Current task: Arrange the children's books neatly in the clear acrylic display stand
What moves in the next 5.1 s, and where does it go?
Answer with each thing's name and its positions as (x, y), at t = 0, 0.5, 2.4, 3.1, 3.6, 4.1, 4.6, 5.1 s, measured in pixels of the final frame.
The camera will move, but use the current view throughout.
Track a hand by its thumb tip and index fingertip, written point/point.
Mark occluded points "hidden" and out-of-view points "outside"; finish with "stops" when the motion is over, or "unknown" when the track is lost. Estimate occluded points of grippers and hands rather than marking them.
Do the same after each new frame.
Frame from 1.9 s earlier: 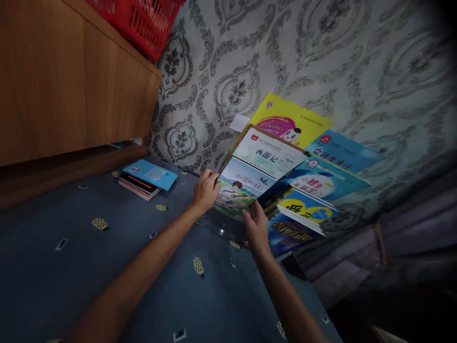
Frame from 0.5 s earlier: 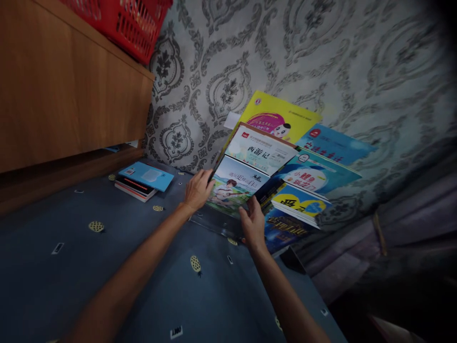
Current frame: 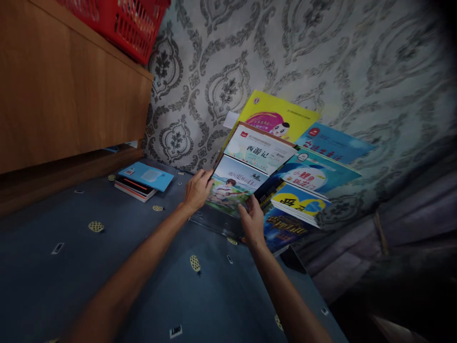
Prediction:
light blue book with a girl in a yellow hat on the cover: (146, 175) (146, 175) (160, 193) (198, 273) (211, 295) (202, 294) (209, 295) (261, 303)
left hand: (212, 180)/(215, 172) (212, 179)/(215, 173) (162, 208)/(164, 201) (193, 311)/(197, 294) outside/(230, 325) (182, 267)/(180, 240) outside/(216, 308) (250, 289)/(232, 306)

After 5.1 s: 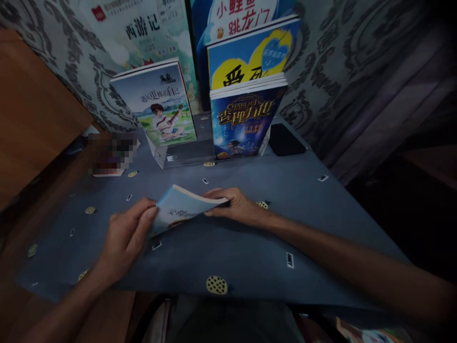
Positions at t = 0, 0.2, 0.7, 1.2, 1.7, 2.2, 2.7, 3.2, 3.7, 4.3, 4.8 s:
light blue book with a girl in a yellow hat on the cover: (183, 209) (177, 199) (198, 210) (197, 211) (198, 212) (198, 212) (198, 212) (185, 201) stops
left hand: (156, 205)/(155, 222) (145, 172)/(148, 190) (171, 192)/(171, 186) (170, 195)/(175, 190) (171, 195)/(175, 190) (206, 213)/(217, 203) (210, 248)/(236, 246) (196, 244)/(198, 251) (215, 201)/(208, 196) (216, 198)/(211, 193) (215, 196)/(210, 193)
right hand: (203, 215)/(196, 205) (209, 204)/(204, 203) (206, 201)/(222, 205) (167, 208)/(163, 188) (206, 185)/(196, 174) (213, 182)/(201, 173) (213, 183)/(200, 176) (220, 171)/(208, 168) (224, 174)/(213, 172) (229, 174)/(217, 173) (229, 173)/(217, 172)

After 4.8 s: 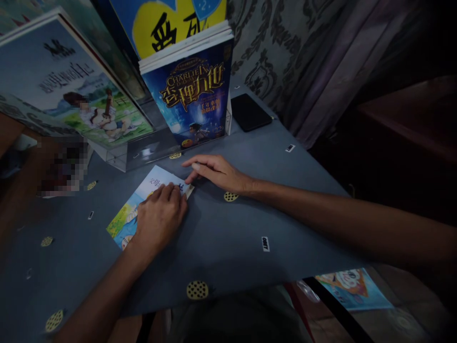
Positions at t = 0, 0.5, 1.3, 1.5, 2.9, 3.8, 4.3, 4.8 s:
light blue book with a girl in a yellow hat on the cover: (149, 208) (148, 208) (141, 217) (137, 213) (133, 220) (131, 220) (145, 214) (143, 214)
left hand: (182, 194)/(179, 190) (183, 196)/(179, 190) (145, 268)/(143, 235) (147, 264)/(149, 236) (148, 258)/(152, 240) (142, 254)/(150, 240) (130, 204)/(129, 193) (110, 192)/(109, 186)
right hand: (190, 165)/(179, 167) (188, 176)/(185, 184) (170, 189)/(172, 187) unknown

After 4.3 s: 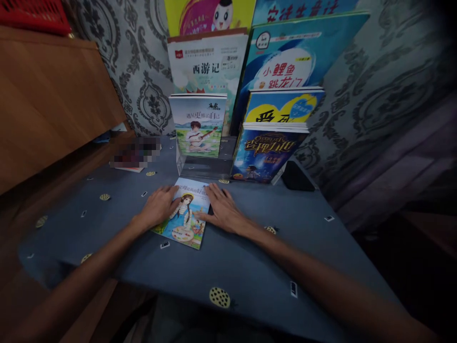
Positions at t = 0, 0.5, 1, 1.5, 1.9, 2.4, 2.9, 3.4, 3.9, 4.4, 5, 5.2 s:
light blue book with a girl in a yellow hat on the cover: (184, 212) (184, 211) (191, 211) (193, 201) (196, 183) (198, 182) (196, 174) (193, 124) (195, 159) (197, 170) (195, 109) (195, 111)
left hand: (180, 198)/(180, 189) (173, 182)/(171, 178) (185, 186)/(186, 184) (179, 175)/(184, 176) (173, 153)/(183, 159) (174, 165)/(183, 174) (177, 186)/(182, 173) (173, 139)/(175, 131) (176, 164)/(172, 165) (180, 168)/(177, 168) (169, 112)/(168, 107) (172, 114)/(172, 108)
right hand: (192, 214)/(203, 186) (194, 224)/(202, 188) (198, 212)/(206, 185) (206, 195)/(200, 195) (211, 188)/(204, 184) (216, 191)/(208, 185) (215, 183)/(211, 177) (214, 138)/(213, 127) (215, 163)/(209, 161) (219, 169)/(222, 177) (226, 113)/(219, 114) (226, 114)/(221, 117)

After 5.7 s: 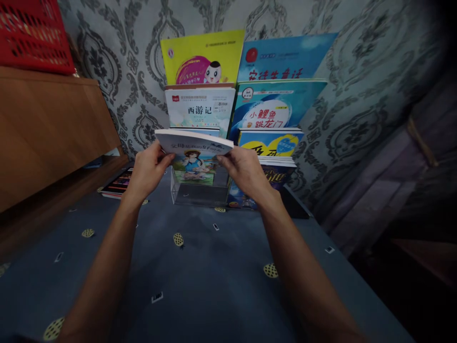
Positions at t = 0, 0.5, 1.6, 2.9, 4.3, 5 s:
light blue book with a girl in a yellow hat on the cover: (193, 155) (197, 151) (191, 147) (193, 160) (194, 160) (197, 164)
left hand: (174, 155)/(171, 153) (177, 150)/(174, 152) (173, 146)/(172, 147) (174, 149)/(171, 139) (174, 157)/(177, 156) (180, 164)/(174, 150)
right hand: (219, 157)/(213, 157) (217, 154)/(215, 148) (209, 150)/(212, 125) (210, 163)/(212, 153) (209, 168)/(210, 153) (206, 171)/(210, 160)

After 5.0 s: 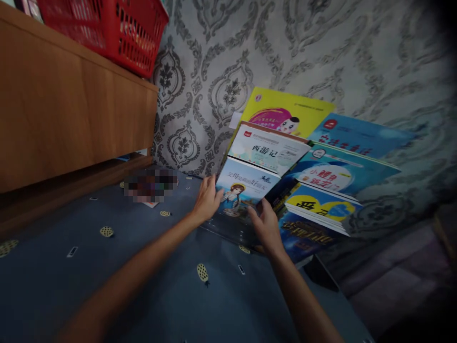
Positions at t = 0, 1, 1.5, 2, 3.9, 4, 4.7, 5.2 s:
left hand: (223, 190)/(218, 173) (227, 184)/(222, 166) (227, 184)/(223, 166) (226, 183)/(222, 166) (228, 185)/(222, 166) (226, 180)/(220, 165) (211, 167)/(220, 166) (202, 160)/(213, 163)

